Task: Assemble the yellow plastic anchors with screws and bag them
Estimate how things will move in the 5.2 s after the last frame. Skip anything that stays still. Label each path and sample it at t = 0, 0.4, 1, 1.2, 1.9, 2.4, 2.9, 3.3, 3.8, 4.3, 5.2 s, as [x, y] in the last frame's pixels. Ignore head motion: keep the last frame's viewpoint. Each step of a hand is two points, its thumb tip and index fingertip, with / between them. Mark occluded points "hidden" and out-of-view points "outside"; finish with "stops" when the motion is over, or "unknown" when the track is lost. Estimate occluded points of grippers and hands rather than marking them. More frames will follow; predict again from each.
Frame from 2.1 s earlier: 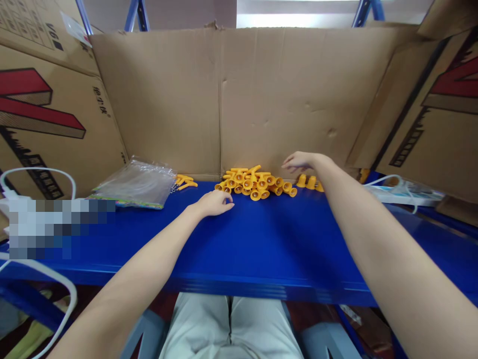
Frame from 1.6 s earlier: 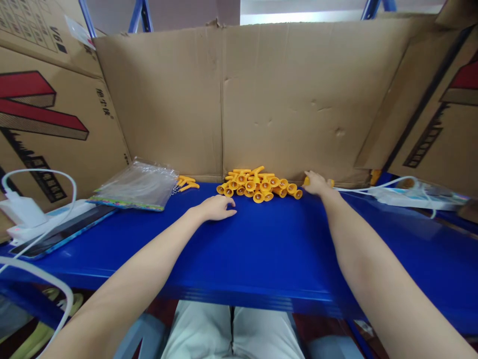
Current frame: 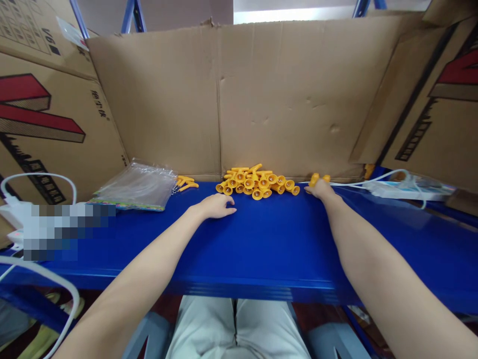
yellow T-handle screw: [190, 185] [190, 185] [190, 185] [190, 185] [195, 187] [201, 194] [206, 197] [215, 191] [219, 193] stops
yellow plastic sleeve: [312, 182] [314, 185] [313, 186] [314, 186] [314, 186] [314, 186] [312, 186] [285, 169] [257, 190] [247, 192] [245, 189]
left hand: [234, 210]/[233, 207] [234, 210]/[234, 206] [196, 193]/[190, 189] [195, 192]/[187, 187] [199, 190]/[197, 187] [196, 195]/[200, 189] [200, 202]/[201, 199] [213, 195]/[213, 191] [216, 198]/[218, 194] [221, 199]/[223, 196] [222, 196]/[223, 193]
right hand: [304, 188]/[308, 184] [305, 191]/[310, 189] [304, 192]/[312, 189] [304, 191]/[312, 189] [303, 191]/[310, 188] [303, 191]/[310, 189] [304, 193]/[311, 188] [283, 175]/[281, 168] [257, 195]/[254, 191] [245, 197]/[238, 185] [247, 188]/[246, 187]

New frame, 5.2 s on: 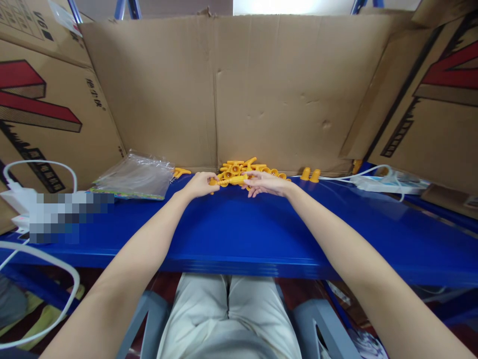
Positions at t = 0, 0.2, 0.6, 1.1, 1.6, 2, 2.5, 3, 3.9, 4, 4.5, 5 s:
yellow T-handle screw: [217, 182] [218, 184] [219, 185] [219, 187] [218, 187] [217, 186] [234, 161] [240, 160] [251, 160] stops
yellow plastic sleeve: [238, 179] [237, 182] [239, 183] [238, 186] [238, 186] [237, 185] [249, 155] hidden hidden hidden hidden hidden
left hand: [218, 187]/[219, 185] [218, 188]/[219, 185] [218, 190]/[220, 188] [225, 194]/[220, 190] [227, 193]/[220, 190] [226, 193]/[218, 189] [221, 181]/[218, 170] [222, 188]/[221, 190] [222, 190]/[222, 193] [223, 190]/[222, 193] [224, 192]/[222, 195] [225, 195]/[223, 196]
right hand: [241, 180]/[241, 178] [241, 179]/[244, 183] [242, 172]/[243, 192] [241, 192]/[237, 184] [241, 192]/[237, 184] [241, 191]/[239, 185] [246, 157]/[250, 151] [230, 171]/[225, 166] [254, 158]/[254, 153] [273, 155]/[274, 147] [300, 177]/[300, 171] unknown

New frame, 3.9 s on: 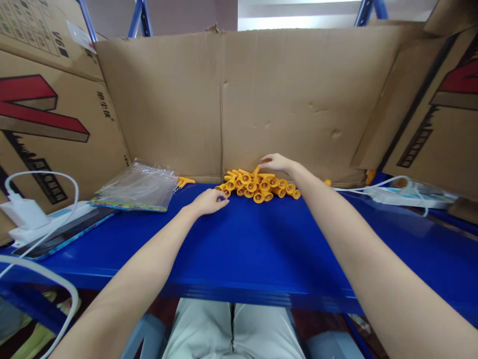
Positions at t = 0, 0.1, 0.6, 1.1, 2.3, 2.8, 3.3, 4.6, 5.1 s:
yellow T-handle screw: [187, 181] [187, 181] [187, 181] [187, 181] [187, 181] [200, 185] [206, 183] [225, 202] [225, 210]
yellow plastic sleeve: hidden hidden hidden hidden [314, 192] [313, 192] [314, 192] [309, 197] [261, 203]
right hand: [260, 168]/[260, 162] [280, 164]/[281, 157] [309, 187]/[309, 181] unknown

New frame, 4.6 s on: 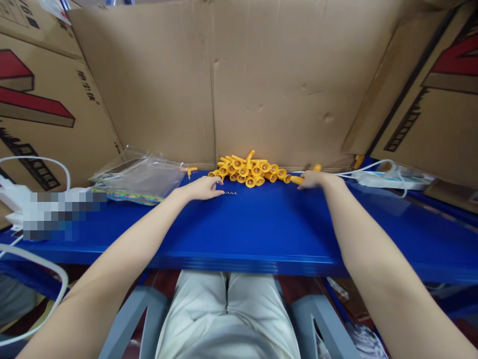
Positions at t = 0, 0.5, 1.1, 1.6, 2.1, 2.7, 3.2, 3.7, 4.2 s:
yellow plastic sleeve: [297, 181] [250, 185] [247, 188] [242, 188] [244, 186] [239, 185] stops
left hand: [223, 193]/[222, 187] [213, 196]/[211, 193] [211, 192]/[215, 192] [217, 191]/[221, 187] [220, 192]/[220, 192] [218, 191]/[219, 188] [222, 191]/[219, 184] [225, 189]/[219, 184] [226, 189]/[219, 183]
right hand: [295, 187]/[298, 184] [251, 191]/[250, 188] [249, 193]/[246, 190] [242, 194]/[239, 191] [242, 192]/[238, 184] [241, 178]/[249, 192] [242, 179]/[245, 188] [244, 184]/[243, 182] [245, 183]/[243, 184]

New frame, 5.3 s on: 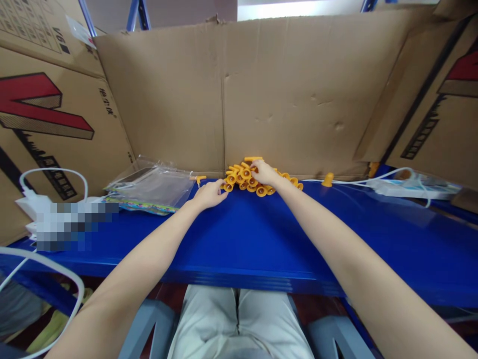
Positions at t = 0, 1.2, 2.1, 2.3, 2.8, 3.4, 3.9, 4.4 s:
yellow T-handle screw: [199, 178] [199, 178] [199, 178] [200, 178] [209, 181] stops
yellow plastic sleeve: [328, 179] hidden [319, 185] stops
stack of clear plastic bags: [152, 187] [152, 187] [152, 187] [152, 187] [151, 189] [143, 185] [145, 179] [149, 182]
left hand: [227, 193]/[226, 185] [230, 197]/[228, 199] [207, 192]/[213, 190] [202, 192]/[209, 184] [207, 189]/[216, 186] [181, 192]/[193, 188] [182, 182]/[193, 174] [197, 187]/[209, 179]

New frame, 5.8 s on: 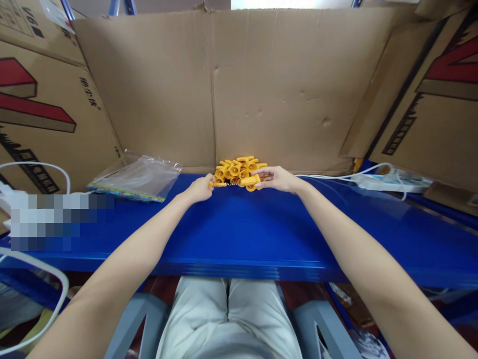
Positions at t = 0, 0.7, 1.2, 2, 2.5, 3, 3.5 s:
yellow plastic sleeve: [250, 181] [252, 184] [241, 189] stops
left hand: [212, 189]/[215, 183] [213, 190]/[216, 185] [220, 191]/[220, 188] [224, 194]/[222, 191] [225, 196]/[222, 192] [227, 196]/[221, 191] [229, 196]/[221, 190]
right hand: [255, 188]/[250, 176] [256, 190]/[251, 179] [244, 184]/[249, 195] [248, 177]/[251, 196] [245, 179]/[248, 197] [244, 192]/[248, 191] [245, 178]/[247, 197]

